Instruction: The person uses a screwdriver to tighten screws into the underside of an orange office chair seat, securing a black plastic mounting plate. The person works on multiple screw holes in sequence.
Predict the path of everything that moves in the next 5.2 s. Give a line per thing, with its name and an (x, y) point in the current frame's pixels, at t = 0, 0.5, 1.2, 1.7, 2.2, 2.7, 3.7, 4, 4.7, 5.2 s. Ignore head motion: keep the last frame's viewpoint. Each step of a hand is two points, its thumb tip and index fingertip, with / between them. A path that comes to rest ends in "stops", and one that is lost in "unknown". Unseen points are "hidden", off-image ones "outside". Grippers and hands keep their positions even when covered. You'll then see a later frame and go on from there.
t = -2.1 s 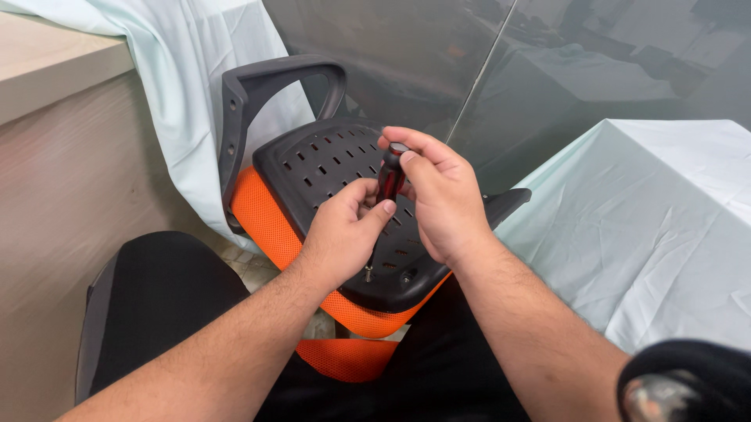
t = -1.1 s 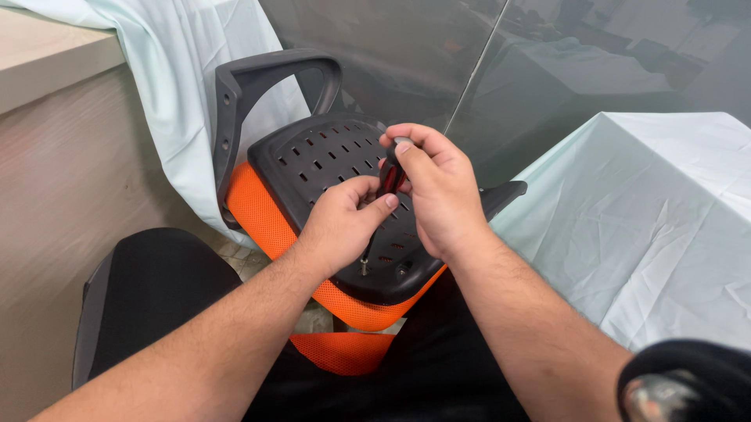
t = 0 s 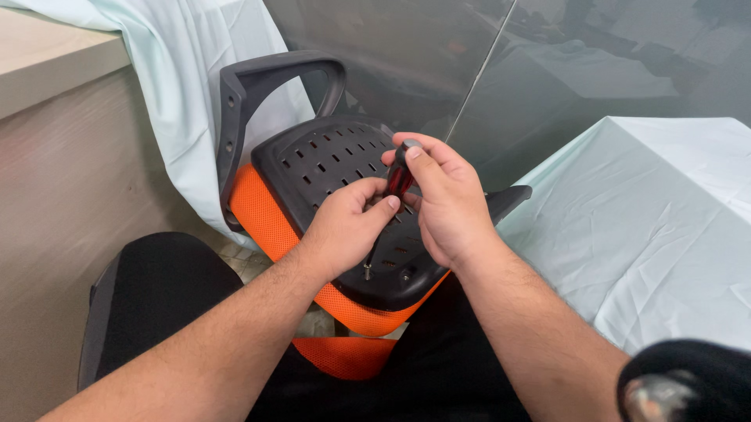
red and black screwdriver: (392, 195) (391, 195) (393, 195) (388, 192) (386, 192) (389, 192) (385, 205) (388, 202) (385, 204) (381, 208)
left hand: (398, 202)/(400, 195) (396, 207)/(392, 197) (398, 204)/(394, 197) (394, 200)/(394, 194) (397, 200)/(388, 191) (389, 197)/(395, 195) (368, 268)/(361, 269) (368, 274)/(359, 273) (369, 272)/(361, 269) (370, 275)/(357, 276)
right hand: (416, 150)/(399, 141) (407, 147)/(398, 142) (407, 146)/(398, 140) (412, 154)/(397, 139) (400, 149)/(397, 135) (407, 150)/(396, 136) (398, 162)/(391, 133) (410, 166)/(390, 139) (405, 161)/(385, 137) (401, 164)/(383, 138)

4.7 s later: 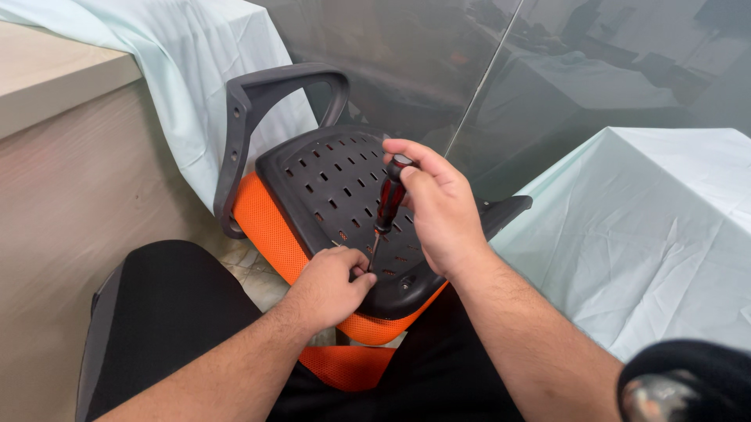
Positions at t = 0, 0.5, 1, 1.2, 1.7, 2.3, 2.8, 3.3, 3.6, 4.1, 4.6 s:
right hand: (406, 171)/(386, 147) (402, 174)/(385, 149) (385, 183)/(383, 147) (398, 177)/(379, 149) (395, 170)/(381, 150) (384, 175)/(378, 151) (399, 173)/(378, 148) (399, 173)/(390, 144) (400, 174)/(387, 142) (387, 173)/(381, 149) (388, 171)/(376, 147)

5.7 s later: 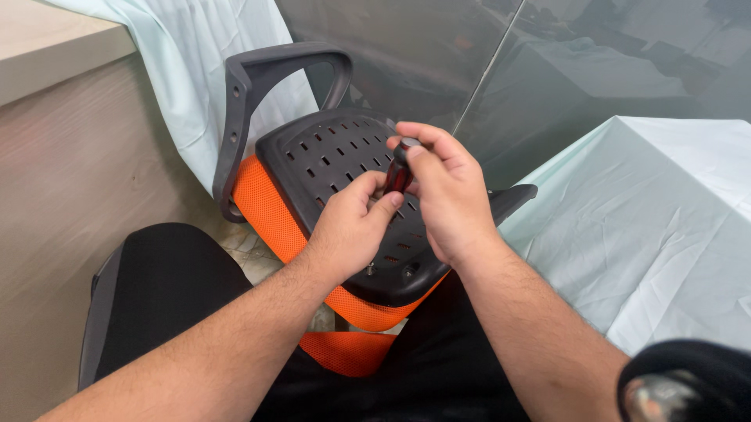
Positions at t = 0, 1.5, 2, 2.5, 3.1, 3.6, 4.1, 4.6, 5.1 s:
left hand: (399, 195)/(400, 189) (403, 209)/(392, 202) (400, 204)/(395, 200) (404, 204)/(396, 198) (407, 205)/(395, 195) (407, 207)/(392, 190) (404, 202)/(400, 193) (408, 208)/(402, 198) (405, 213)/(400, 205)
right hand: (415, 151)/(400, 132) (406, 156)/(403, 138) (420, 153)/(406, 141) (415, 151)/(401, 138) (407, 155)/(406, 138) (418, 156)/(405, 135) (418, 156)/(411, 136) (413, 161)/(411, 144) (399, 162)/(393, 153)

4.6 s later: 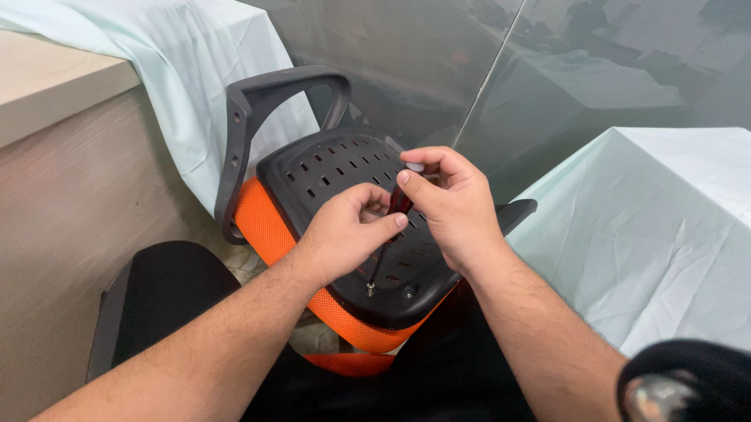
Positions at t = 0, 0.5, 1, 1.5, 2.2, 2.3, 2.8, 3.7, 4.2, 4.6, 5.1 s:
left hand: (402, 220)/(397, 210) (400, 226)/(395, 218) (397, 215)/(395, 211) (399, 231)/(391, 220) (357, 275)/(357, 272) (357, 285)/(368, 276) (375, 288)/(365, 283) (369, 280)/(361, 280) (376, 263)/(375, 263) (381, 261)/(377, 259) (379, 251)/(378, 255)
right hand: (405, 175)/(402, 159) (392, 176)/(386, 167) (405, 170)/(392, 150) (400, 176)/(397, 153) (410, 174)/(397, 154) (411, 173)/(400, 154) (412, 174)/(401, 154) (408, 171)/(406, 142) (400, 177)/(400, 154) (395, 173)/(394, 151) (399, 167)/(390, 148)

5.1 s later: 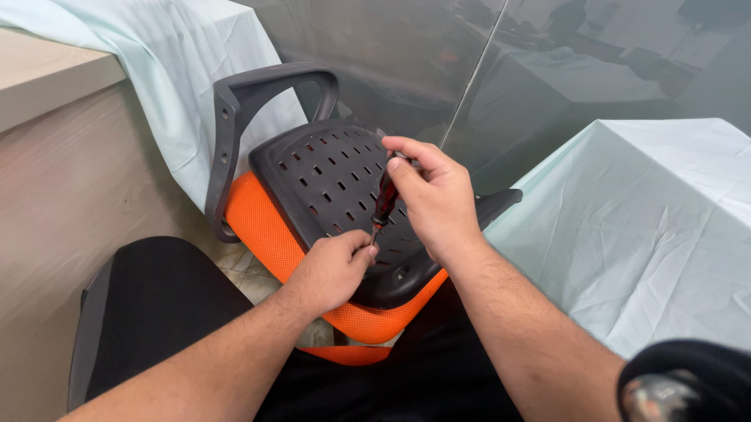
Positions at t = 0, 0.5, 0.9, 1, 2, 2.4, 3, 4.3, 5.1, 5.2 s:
left hand: (374, 249)/(373, 254) (384, 210)/(384, 202) (389, 205)/(386, 200) (400, 205)/(390, 191) (401, 215)/(384, 198) (400, 214)/(383, 203) (399, 214)/(381, 201) (394, 208)/(386, 193) (393, 209)/(380, 194) (386, 205)/(383, 195)

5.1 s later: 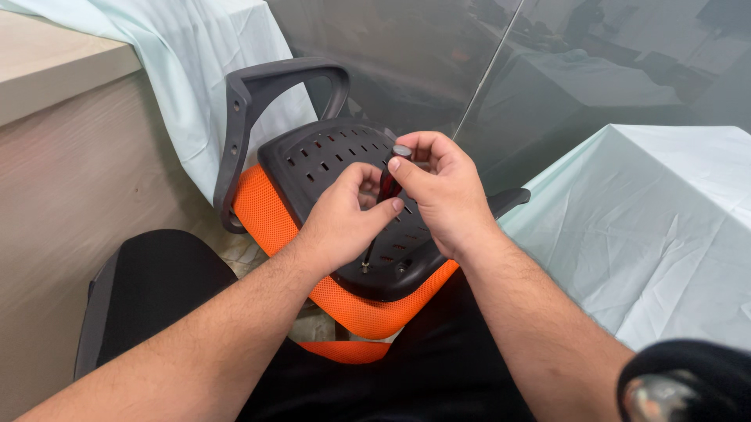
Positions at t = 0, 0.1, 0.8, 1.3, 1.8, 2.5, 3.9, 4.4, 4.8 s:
red and black screwdriver: (386, 197) (386, 194) (387, 200) (384, 201) (391, 200) (388, 200) (388, 206) (392, 211) (387, 209)
left hand: (398, 204)/(385, 189) (391, 200)/(388, 190) (394, 209)/(388, 198) (391, 206)/(394, 199) (394, 208)/(387, 198) (399, 216)/(389, 203) (389, 205)/(395, 193) (386, 207)/(387, 198) (381, 226)/(383, 214)

